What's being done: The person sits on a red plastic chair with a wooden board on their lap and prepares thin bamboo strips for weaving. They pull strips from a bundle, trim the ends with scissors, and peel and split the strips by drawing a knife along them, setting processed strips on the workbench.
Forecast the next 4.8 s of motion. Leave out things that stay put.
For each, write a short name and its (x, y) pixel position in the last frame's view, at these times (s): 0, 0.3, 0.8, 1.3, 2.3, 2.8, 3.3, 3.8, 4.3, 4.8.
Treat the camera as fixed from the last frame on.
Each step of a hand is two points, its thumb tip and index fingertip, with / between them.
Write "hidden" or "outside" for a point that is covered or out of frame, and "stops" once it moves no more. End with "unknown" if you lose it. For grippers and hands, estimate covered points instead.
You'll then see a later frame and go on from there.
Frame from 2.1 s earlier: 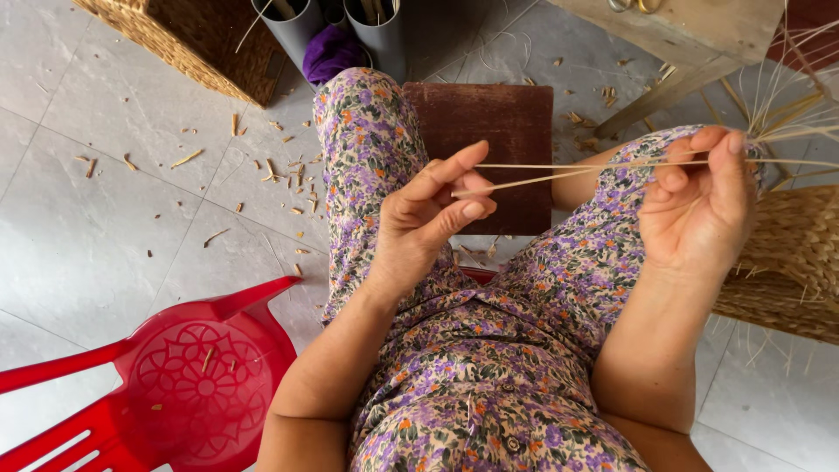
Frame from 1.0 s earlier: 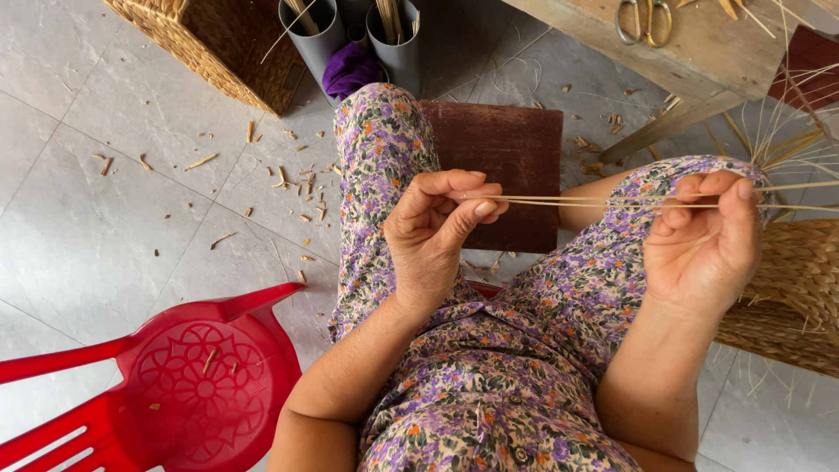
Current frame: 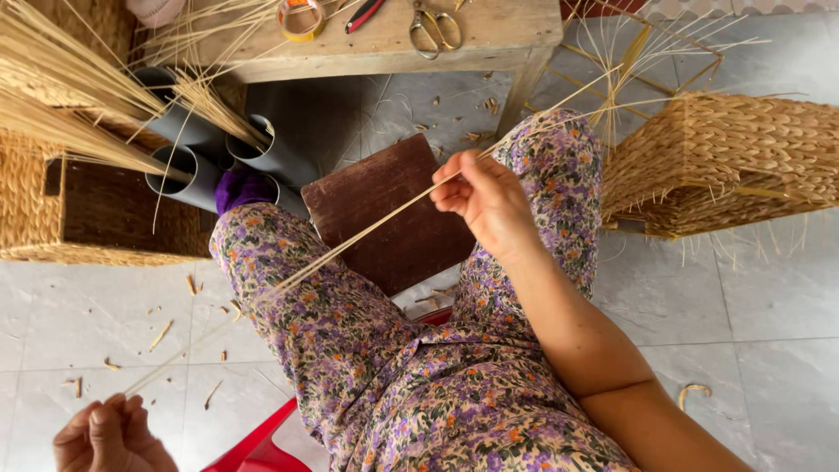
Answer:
metal scissors: (430, 24) (430, 24) (430, 24) (430, 24) (428, 26) (435, 57) (425, 167) (412, 180) (396, 174) (389, 170)
small bunch of thin bamboo strips: (380, 223) (393, 227) (355, 282) (363, 262) (324, 204) (316, 226) (310, 254) (302, 277) (322, 251) (321, 224)
left hand: (104, 411)/(105, 415) (71, 371)/(61, 362) (368, 228)/(388, 218) (381, 186)/(409, 188) (336, 138)/(363, 142) (338, 143)/(361, 138) (343, 153)/(358, 142) (355, 170)/(368, 166) (352, 173)/(358, 176) (346, 176)/(355, 190)
right hand: (472, 158)/(455, 170) (404, 201)/(391, 221) (344, 295)/(339, 309) (352, 290)/(353, 308) (440, 60)/(445, 40) (454, 70)/(450, 44) (451, 203)/(434, 173) (439, 217)/(417, 183) (428, 196)/(406, 197) (429, 185)/(400, 207)

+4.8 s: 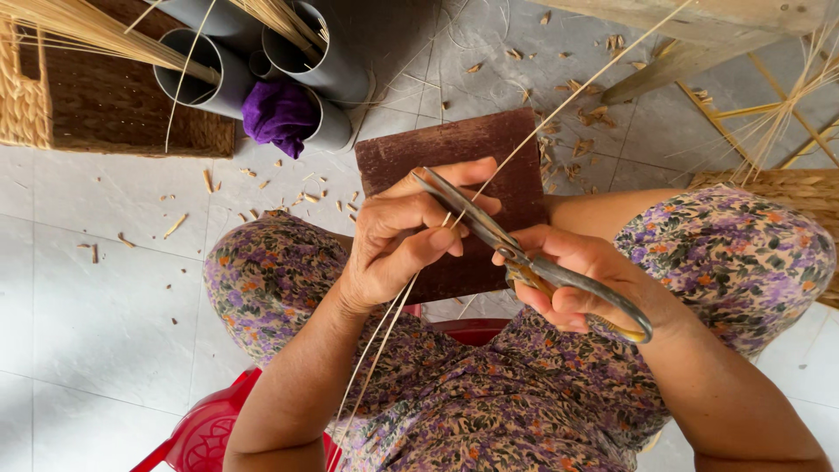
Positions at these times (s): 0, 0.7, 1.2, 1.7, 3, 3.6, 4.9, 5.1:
metal scissors: (519, 256) (540, 236) (670, 155) (528, 250) (821, 123) (519, 362) (482, 357) (483, 347)
small bunch of thin bamboo strips: (401, 296) (413, 287) (443, 321) (419, 287) (533, 240) (418, 223) (463, 222) (465, 221)
left hand: (450, 233)/(456, 249) (436, 200)/(451, 210) (478, 249)/(485, 260) (409, 105)/(433, 105) (388, 366)/(409, 372) (411, 228)/(443, 224) (463, 222)/(488, 208) (462, 231)/(487, 212)
right hand: (568, 294)/(499, 259) (533, 268)/(498, 219) (557, 166)/(563, 130) (465, 243)/(470, 204) (776, 86)/(782, 79) (477, 284)/(499, 239) (453, 268)/(474, 237) (457, 267)/(476, 227)

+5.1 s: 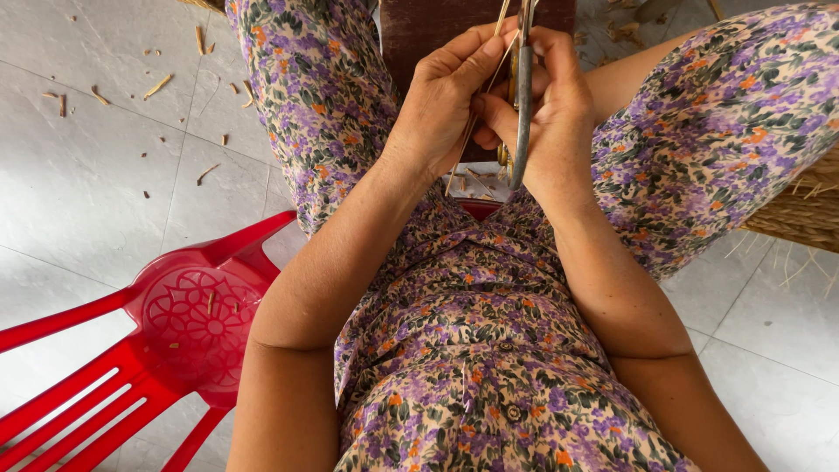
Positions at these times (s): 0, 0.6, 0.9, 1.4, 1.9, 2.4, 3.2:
metal scissors: (522, 72) (515, 53) (477, 69) outside outside outside (492, 40)
small bunch of thin bamboo strips: (498, 33) (509, 22) outside outside outside outside outside
left hand: (494, 43)/(524, 30) (503, 53)/(517, 20) (470, 65)/(479, 60) (514, 84)/(531, 86) (504, 39)/(501, 33) (496, 93)/(512, 60) outside
right hand: (477, 98)/(510, 36) (490, 83)/(502, 48) (474, 119)/(490, 62) outside outside (534, 14)/outside (477, 75)/(492, 20)

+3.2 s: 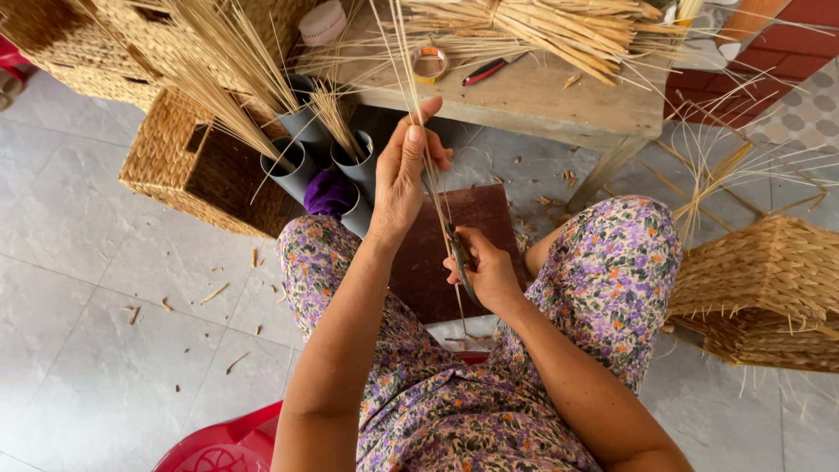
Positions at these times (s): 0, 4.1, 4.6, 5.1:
metal scissors: (452, 243) (501, 305) (501, 305) (482, 255)
small bunch of thin bamboo strips: (419, 138) (442, 197) (315, 243) hidden
right hand: (446, 263)/(450, 232) (441, 227)/(434, 235) (369, 343)/(350, 340) (475, 285)/(480, 260)

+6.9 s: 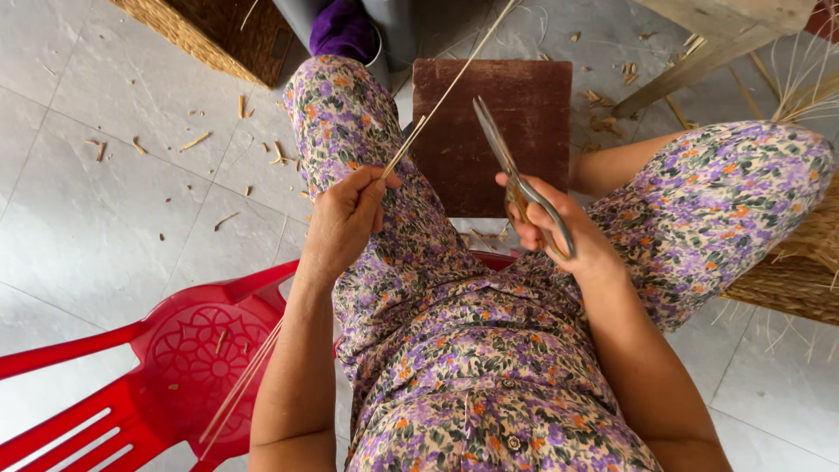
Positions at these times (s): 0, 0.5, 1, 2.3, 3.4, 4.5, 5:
metal scissors: (516, 181) (505, 194) (504, 220) (521, 240) (492, 160) stops
small bunch of thin bamboo strips: (374, 190) (391, 212) (396, 231) (292, 202) (313, 138) (318, 104) (313, 101)
single thin bamboo strip: hidden hidden hidden (438, 42) (610, 19) outside outside
left hand: (382, 181)/(396, 183) (406, 197)/(420, 200) (414, 232)/(423, 223) (327, 181)/(345, 170) (314, 138)/(321, 104) (276, 11)/(301, 4) (252, 11)/outside
right hand: (531, 208)/(503, 180) (511, 218)/(490, 186) (520, 253)/(488, 222) (532, 284)/(501, 239) (639, 7)/(617, 16) outside unknown

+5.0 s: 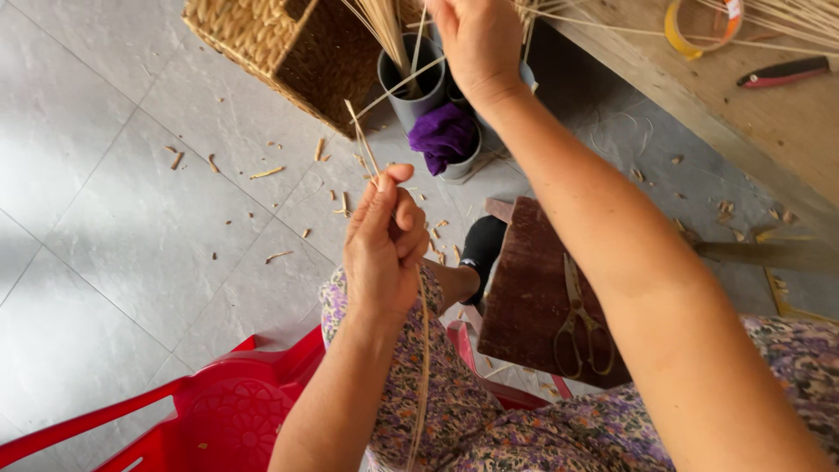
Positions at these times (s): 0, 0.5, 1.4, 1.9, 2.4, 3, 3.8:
small bunch of thin bamboo strips: (419, 282) (410, 257) (403, 244) (410, 259) (414, 244) (390, 211) (672, 111)
single thin bamboo strip: (480, 36) (392, 20) (350, 38) hidden hidden hidden hidden
left hand: (382, 182)/(405, 172) (379, 168)/(404, 159) (377, 153)/(404, 148) (380, 158)/(406, 150) (386, 139)/(411, 133) (377, 102)/(404, 99) (496, 203)/(517, 212)

